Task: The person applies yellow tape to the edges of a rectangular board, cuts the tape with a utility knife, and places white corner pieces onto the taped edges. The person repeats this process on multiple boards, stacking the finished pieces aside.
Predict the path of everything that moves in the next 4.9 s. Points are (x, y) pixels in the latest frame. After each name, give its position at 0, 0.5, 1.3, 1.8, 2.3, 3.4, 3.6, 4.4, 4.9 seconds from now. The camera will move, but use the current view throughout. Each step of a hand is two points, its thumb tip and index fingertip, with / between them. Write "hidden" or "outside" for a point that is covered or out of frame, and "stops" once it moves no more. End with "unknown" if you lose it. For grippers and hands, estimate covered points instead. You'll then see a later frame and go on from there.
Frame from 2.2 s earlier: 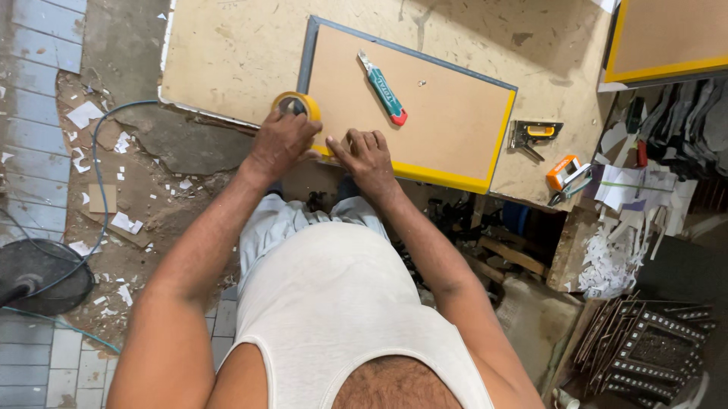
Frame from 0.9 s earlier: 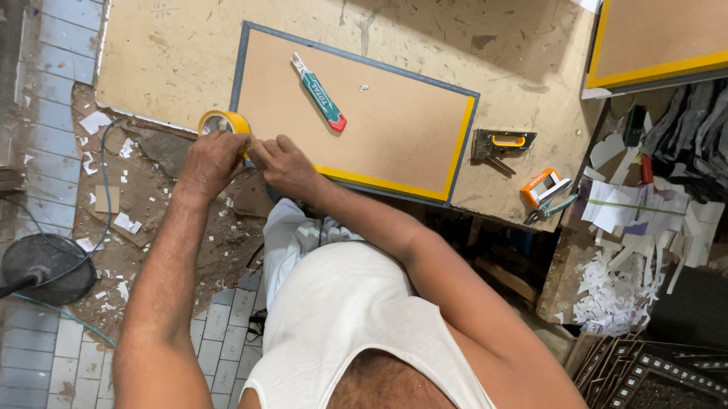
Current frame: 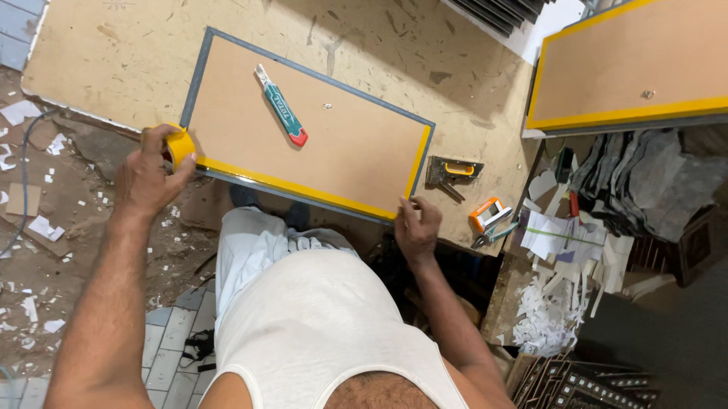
yellow tape roll: (176, 148) (201, 183) (173, 188) (157, 172) (156, 170) (161, 180) (159, 181) (153, 182) (116, 175)
teal and red utility knife: (282, 107) (282, 107) (282, 107) (282, 107) (282, 107) (250, 135) (231, 165) (228, 169) (285, 141)
left hand: (194, 154)/(170, 125) (219, 181)/(210, 160) (187, 178)/(171, 160) (167, 151)/(169, 157) (165, 149)/(171, 156) (164, 151)/(169, 158) (163, 152)/(167, 160) (159, 154)/(164, 159) (138, 158)/(109, 156)
right hand: (402, 211)/(403, 198) (235, 179)/(235, 151) (209, 70)/(215, 69) (144, 9)/(159, 10) (149, 10)/(159, 8) (226, 147)/(229, 136) (214, 175)/(211, 156) (211, 182)/(214, 166) (208, 144)/(187, 129)

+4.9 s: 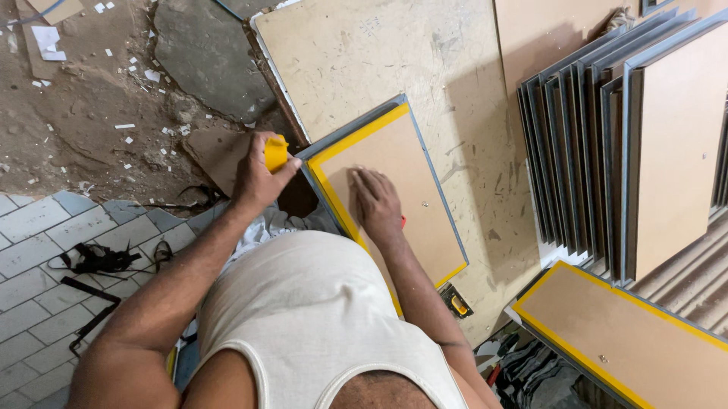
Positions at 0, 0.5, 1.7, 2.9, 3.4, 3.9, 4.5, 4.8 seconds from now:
rectangular framed board with yellow tape: (388, 206) (388, 206) (388, 206) (388, 206) (388, 206) (393, 222) stops
yellow tape roll: (273, 153) (289, 149) (379, 195) (406, 148) (406, 152) (430, 161) (395, 100) (396, 105)
left hand: (301, 157)/(280, 136) (324, 155)/(307, 133) (389, 207)/(392, 191) (417, 164)/(415, 153) (416, 160)/(414, 150) (435, 178)/(447, 169) (401, 114)/(401, 108) (399, 114)/(400, 108)
right hand: (354, 187)/(353, 168) (344, 143)/(334, 127) (397, 202)/(405, 196) (466, 272)/(463, 277) (439, 234)/(471, 234) (450, 250)/(485, 272) (453, 248)/(481, 269) (454, 247)/(480, 268)

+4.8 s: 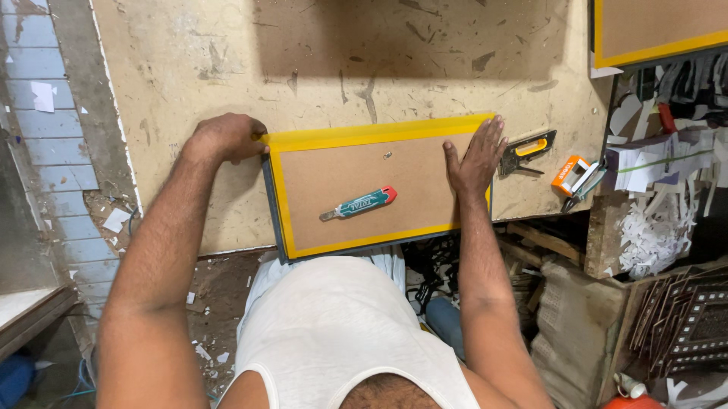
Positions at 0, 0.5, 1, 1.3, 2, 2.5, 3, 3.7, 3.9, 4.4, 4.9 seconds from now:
yellow tape roll: (257, 140) (259, 139) (259, 138) (258, 138) (255, 137) (197, 121) (203, 126) stops
teal and red utility knife: (361, 204) (361, 204) (351, 207) (324, 185) (281, 175) (316, 200) (326, 205) (326, 205) (326, 205) (326, 205) (342, 201)
left hand: (262, 152)/(261, 139) (268, 153)/(264, 140) (268, 151)/(260, 138) (265, 150)/(260, 137) (266, 151)/(261, 134) (223, 132)/(230, 103) (307, 150)/(301, 139) (311, 141)/(300, 136) (310, 137)/(302, 135) (311, 140)/(302, 138) (382, 208)/(340, 195)
right hand: (443, 139)/(490, 114) (319, 162)/(377, 124) (340, 232)/(338, 188) (317, 201)/(328, 190) (270, 186)/(283, 184) (306, 185)/(312, 159) (368, 156)/(363, 138) (428, 134)/(433, 120) (325, 156)/(334, 134) (461, 127)/(465, 126) (562, 183)/(569, 183)

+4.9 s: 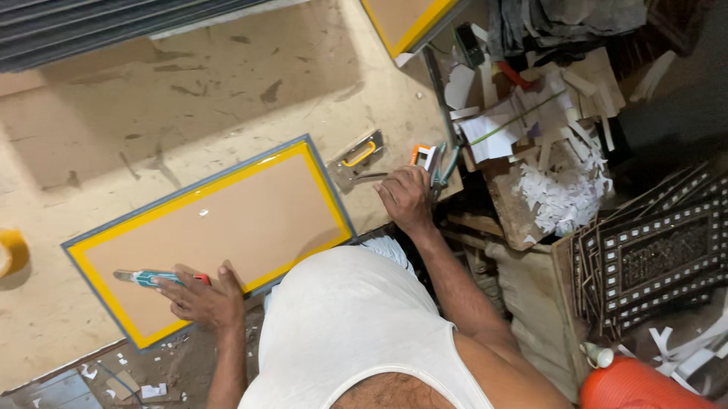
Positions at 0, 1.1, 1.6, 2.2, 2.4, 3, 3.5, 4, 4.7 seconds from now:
rectangular framed board with yellow tape: (216, 239) (199, 253) (173, 262) (145, 238) (151, 234) (130, 263) (125, 265) (130, 279) (179, 294)
teal and red utility knife: (162, 278) (357, 76) stops
white paper corner piece: hidden (457, 82) (457, 83) (360, 113) (304, 144) (284, 175) (294, 176) (300, 188) (309, 234)
left hand: (225, 266)/(172, 269) (254, 283)/(247, 256) (262, 224)/(245, 206) (301, 164)/(284, 149) (309, 167)/(278, 142) (288, 187)/(263, 155) (288, 187)/(278, 172) (296, 198)/(287, 186) (204, 299)/(198, 282)
right hand: (376, 186)/(383, 184) (449, 104)/(449, 94) (444, 101)/(450, 102) (380, 132)/(386, 125) (325, 154)/(334, 144) (304, 179)/(312, 171) (304, 179)/(312, 164) (303, 194)/(311, 174) (318, 241)/(325, 224)

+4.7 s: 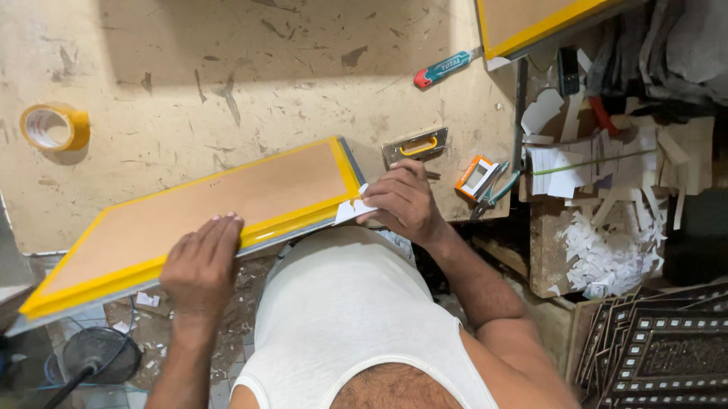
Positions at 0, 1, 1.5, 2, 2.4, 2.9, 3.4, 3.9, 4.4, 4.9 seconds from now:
rectangular framed board with yellow tape: (210, 222) (223, 194) (223, 194) (223, 194) (223, 194) (223, 194) (223, 194) (205, 222) (241, 245) (231, 200)
metal staple gun with yellow handle: (415, 149) (419, 147) (386, 186) (377, 187) (369, 190) (368, 187) (377, 190) (410, 173) stops
white paper corner piece: (355, 208) (356, 171) (356, 171) (356, 171) (356, 171) (356, 171) (356, 171) (358, 152) (330, 152) (344, 150)
white paper corner piece: hidden hidden hidden hidden hidden hidden hidden hidden (563, 109) (549, 105)
left hand: (234, 235)/(235, 217) (353, 193)/(353, 172) (356, 187)/(354, 172) (355, 188)/(353, 169) (353, 188)/(353, 170) (354, 189)/(353, 169) (332, 187)/(307, 144) (156, 281)/(136, 294) (213, 246)/(189, 248) (237, 240)/(207, 233)
right hand: (360, 218)/(373, 203) (387, 181)/(385, 156) (385, 195)/(397, 193) (366, 194)/(384, 193) (359, 199)/(379, 196) (359, 200)/(384, 200) (364, 198)/(393, 195) (348, 191)/(336, 177) (422, 118)/(423, 95) (518, 124)/(541, 110)

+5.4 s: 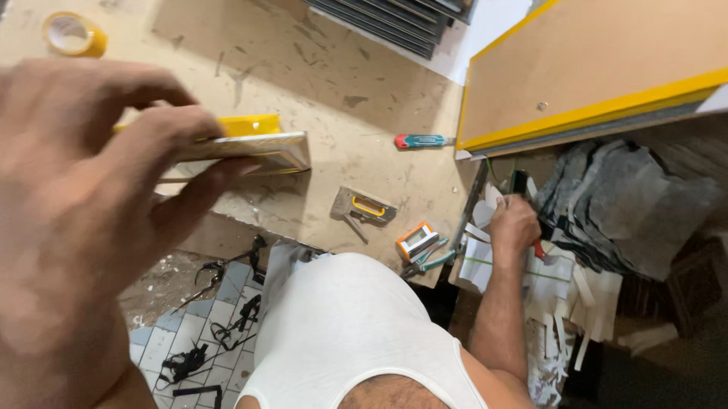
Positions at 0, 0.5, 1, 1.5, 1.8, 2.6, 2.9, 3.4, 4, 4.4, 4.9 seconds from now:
rectangular framed board with yellow tape: (216, 148) (20, 155) (12, 160) (153, 266) (172, 266) (175, 178) (175, 178) (175, 178) (175, 178) (169, 187) (236, 191)
metal staple gun with yellow handle: (363, 209) (363, 209) (363, 209) (363, 209) (363, 209) (363, 209) (353, 219) (336, 224) (364, 199) (370, 199) (370, 199)
white paper corner piece: hidden hidden hidden (275, 185) (248, 151) hidden hidden hidden hidden hidden hidden
white paper corner piece: (491, 202) (284, 112) (281, 140) (295, 315) (291, 357) (312, 214) (312, 214) (312, 214) (312, 214) hidden hidden
left hand: (229, 170)/(196, 135) (269, 162)/(213, 94) (248, 149)/(231, 126) (243, 351)/(263, 308) (192, 379)/(201, 312) (313, 238)/(308, 209) (316, 229)/(310, 215) (315, 225)/(311, 214) (222, 206)/(173, 201) (192, 223)/(164, 217) (219, 194)/(195, 186)
right hand: (497, 197)/(501, 199) (338, 136)/(357, 121) (311, 143)/(346, 121) (285, 339)/(303, 290) (300, 347)/(311, 326) (326, 222)/(317, 213) (353, 237)/(364, 223) (329, 234)/(349, 231) (334, 221)/(346, 204) (308, 235)/(291, 215) (460, 204)/(473, 190)

